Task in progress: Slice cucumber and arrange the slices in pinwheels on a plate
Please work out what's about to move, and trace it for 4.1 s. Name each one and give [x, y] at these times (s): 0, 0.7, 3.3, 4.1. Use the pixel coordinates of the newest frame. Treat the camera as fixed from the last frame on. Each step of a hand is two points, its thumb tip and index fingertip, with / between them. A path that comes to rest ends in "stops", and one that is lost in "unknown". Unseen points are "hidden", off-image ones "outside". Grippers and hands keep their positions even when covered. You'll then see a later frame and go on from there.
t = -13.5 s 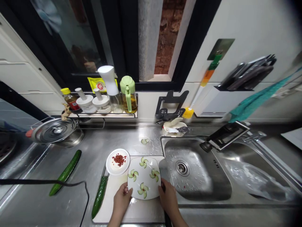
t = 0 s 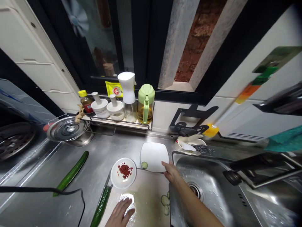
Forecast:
partly cut cucumber: [101, 206] [101, 206] [104, 198] [143, 214]
black-handled kitchen knife: [175, 207] [175, 207] [175, 222] [166, 216]
left hand: outside/[133, 209] outside/[134, 209] [105, 199]/[103, 189] [142, 217]/[145, 206]
right hand: [161, 161]/[160, 158] [159, 165]/[161, 159] outside outside

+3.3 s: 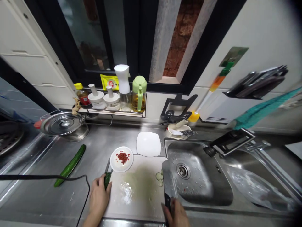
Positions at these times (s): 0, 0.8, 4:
partly cut cucumber: [106, 183] [142, 188] [141, 184]
black-handled kitchen knife: [168, 184] [159, 183] [149, 185]
left hand: [107, 181]/[104, 174] [141, 189]/[143, 181] [145, 189]/[148, 185]
right hand: [167, 205]/[169, 201] [167, 201]/[163, 196] [164, 203]/[155, 199]

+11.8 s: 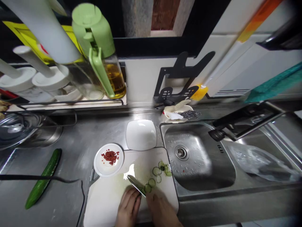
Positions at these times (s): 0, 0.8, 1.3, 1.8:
black-handled kitchen knife: [138, 187] hidden hidden [144, 193]

